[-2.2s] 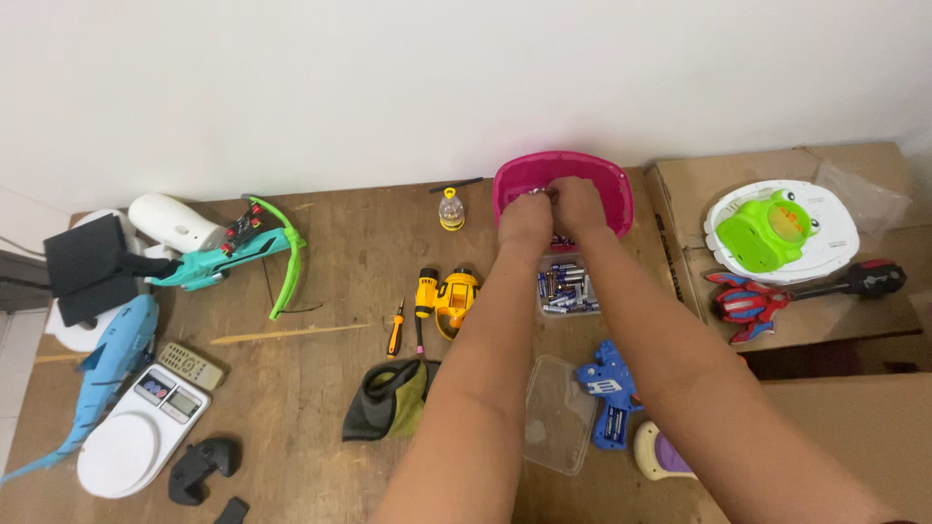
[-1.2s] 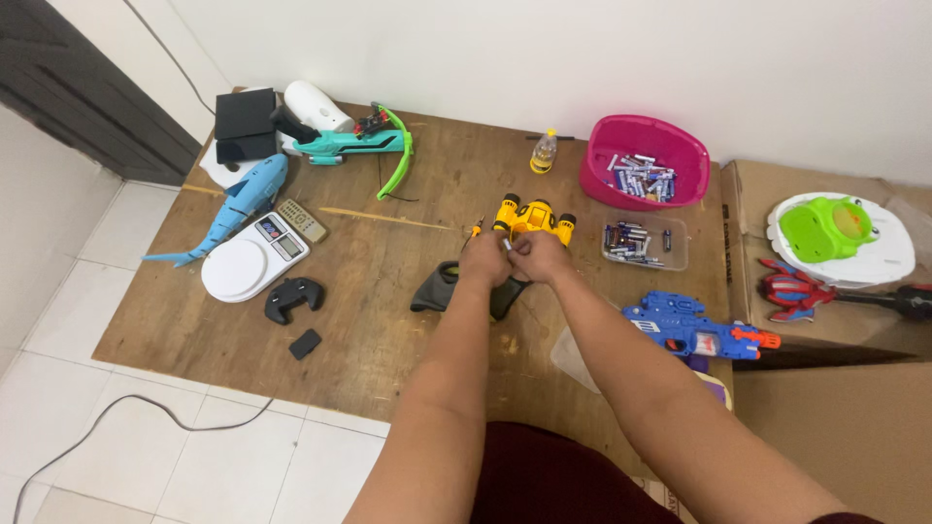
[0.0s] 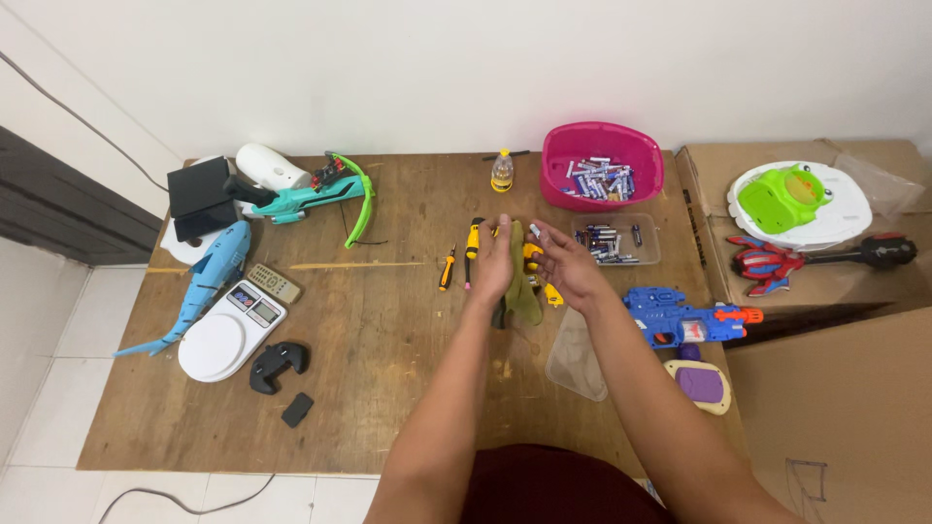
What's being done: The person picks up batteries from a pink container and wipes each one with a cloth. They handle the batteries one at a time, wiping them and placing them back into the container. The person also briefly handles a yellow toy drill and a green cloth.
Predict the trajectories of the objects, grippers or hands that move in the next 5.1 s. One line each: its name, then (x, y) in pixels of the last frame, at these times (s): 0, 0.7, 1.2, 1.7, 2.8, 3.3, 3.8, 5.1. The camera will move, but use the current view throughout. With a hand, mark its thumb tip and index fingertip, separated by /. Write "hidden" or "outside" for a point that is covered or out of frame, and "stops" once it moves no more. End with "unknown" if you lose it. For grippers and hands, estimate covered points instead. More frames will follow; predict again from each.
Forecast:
green and dark grey cloth: (520, 284) (522, 273) (523, 272) (506, 280) (536, 288) (539, 280) (536, 271) (537, 286)
blue and silver AA battery: (534, 230) (546, 220) (554, 212) (557, 218) (558, 211) (556, 205) (602, 180) (547, 210)
left hand: (510, 224)/(508, 226) (528, 215)/(521, 211) (545, 224)/(541, 199) (548, 227)/(550, 207) (550, 216)/(547, 199) (541, 215)/(537, 197) (534, 198)/(530, 181) (539, 221)/(538, 202)
right hand: (545, 234)/(533, 223) (561, 221)/(537, 207) (571, 216)/(546, 210) (572, 220)/(544, 218) (567, 206)/(539, 207) (574, 204)/(547, 210) (642, 183)/(608, 179) (561, 209)/(536, 217)

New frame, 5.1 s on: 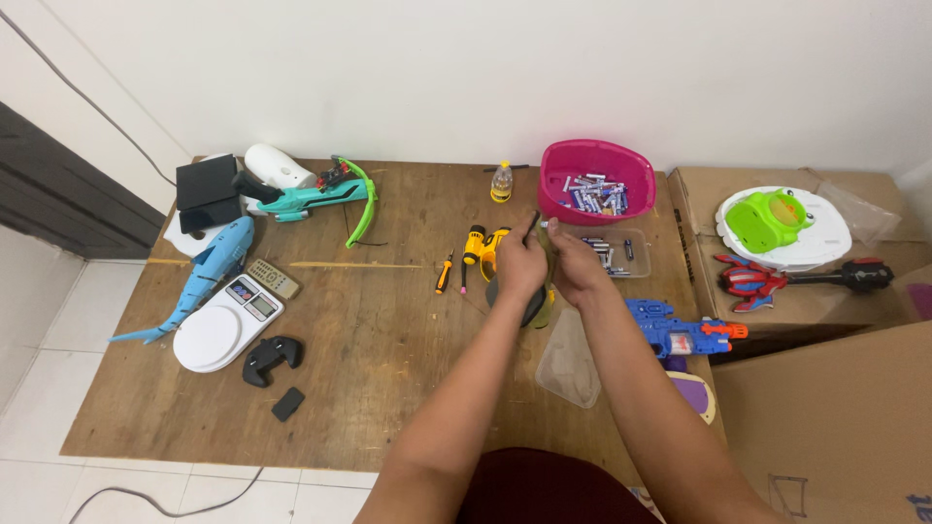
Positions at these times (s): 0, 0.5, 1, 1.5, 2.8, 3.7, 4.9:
green and dark grey cloth: (532, 294) (535, 297) (536, 300) (538, 293) (544, 278) (538, 270) (550, 280)
blue and silver AA battery: (545, 223) (548, 222) (551, 221) (550, 222) (559, 220) (593, 218) (566, 214)
left hand: (536, 232)/(536, 215) (542, 228)/(541, 211) (542, 229)/(542, 213) (543, 229)/(545, 212) (557, 229)/(546, 214) (534, 210)/(540, 214) (559, 222)/(559, 218)
right hand: (558, 222)/(534, 230) (559, 217)/(534, 226) (559, 218)/(535, 227) (559, 221)/(535, 226) (568, 222)/(567, 216) (596, 212)/(595, 204) (565, 223)/(566, 211)

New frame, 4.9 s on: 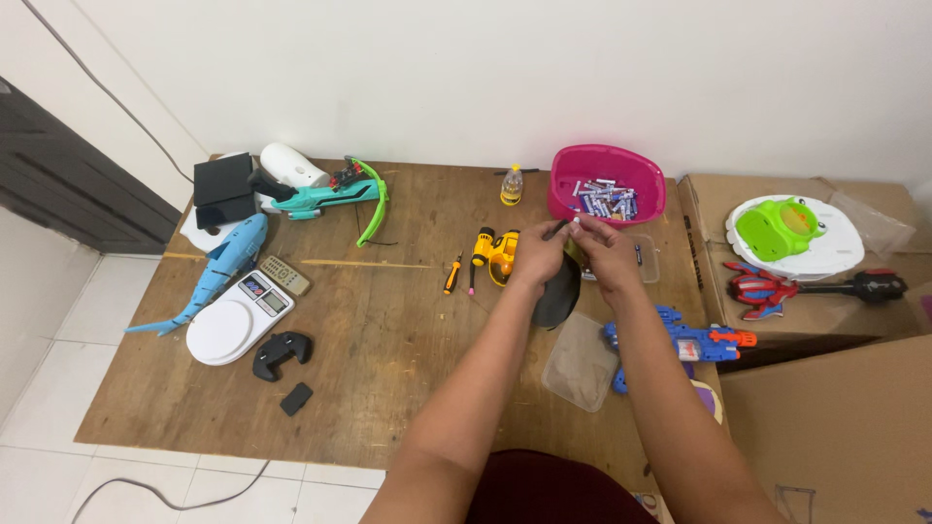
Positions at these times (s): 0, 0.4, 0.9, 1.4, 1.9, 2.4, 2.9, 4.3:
green and dark grey cloth: (558, 285) (555, 276) (574, 279) (561, 278) (575, 277) (567, 280) (566, 282) (565, 290)
blue and silver AA battery: (575, 220) (686, 194) (594, 221) (601, 219) (591, 221) stops
left hand: (568, 228)/(568, 224) (557, 221)/(561, 216) (580, 214)/(577, 210) (588, 213)/(584, 227) (573, 217)/(585, 228) (570, 219)/(583, 231) (567, 218)/(581, 231) (588, 238)/(584, 235)
right hand: (574, 228)/(576, 217) (707, 196)/(684, 196) (610, 226)/(590, 215) (617, 214)/(596, 224) (609, 214)/(593, 231) (605, 217)/(589, 233) (602, 217)/(585, 232) (599, 221)/(580, 235)

